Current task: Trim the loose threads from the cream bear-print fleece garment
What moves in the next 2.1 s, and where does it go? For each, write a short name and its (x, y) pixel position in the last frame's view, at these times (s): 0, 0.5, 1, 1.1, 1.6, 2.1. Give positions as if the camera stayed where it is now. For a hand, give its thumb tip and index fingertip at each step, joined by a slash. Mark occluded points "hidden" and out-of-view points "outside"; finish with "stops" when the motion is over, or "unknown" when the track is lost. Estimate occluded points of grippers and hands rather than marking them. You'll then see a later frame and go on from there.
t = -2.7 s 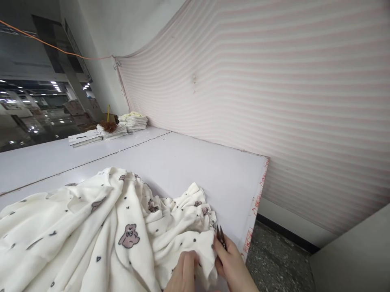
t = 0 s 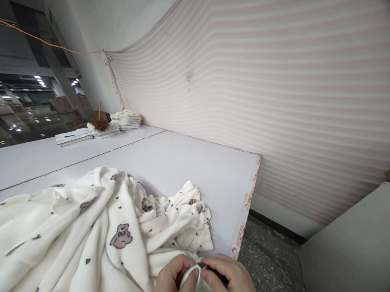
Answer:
black thread snips: hidden hidden (215, 235) (216, 236) (222, 257) (217, 262)

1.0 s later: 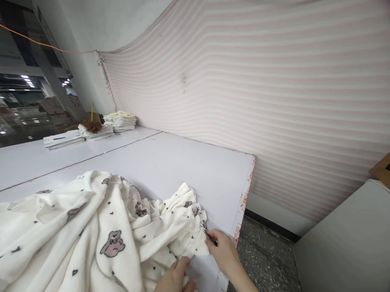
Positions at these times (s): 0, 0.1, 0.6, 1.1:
black thread snips: (211, 238) (212, 238) (217, 260) (213, 265)
left hand: (187, 282)/(190, 268) (192, 271)/(194, 255) (187, 256)/(193, 253) (184, 261)/(191, 256)
right hand: (208, 240)/(206, 242) (209, 237)/(208, 244) (207, 257)/(206, 257) (205, 268)/(198, 259)

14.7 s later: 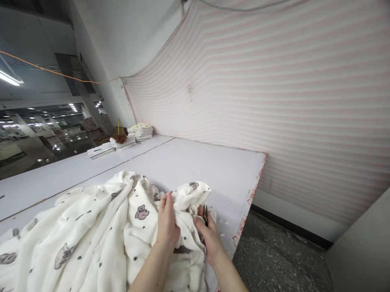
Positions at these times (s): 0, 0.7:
cream bear-print fleece garment: (116, 239) (83, 272)
black thread snips: (205, 216) (215, 196)
left hand: (171, 190)/(174, 189) outside
right hand: (195, 214)/(196, 205) (203, 191)/(205, 190)

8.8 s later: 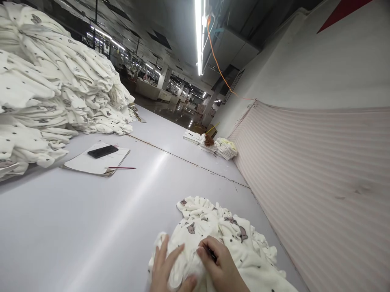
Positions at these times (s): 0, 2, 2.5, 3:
cream bear-print fleece garment: (216, 251) (208, 262) (213, 259) (211, 249)
black thread snips: (211, 254) (250, 270) (224, 238) (200, 245)
right hand: (199, 247)/(202, 258) (232, 254)/(233, 252) (227, 238)/(226, 232) (193, 241)/(192, 246)

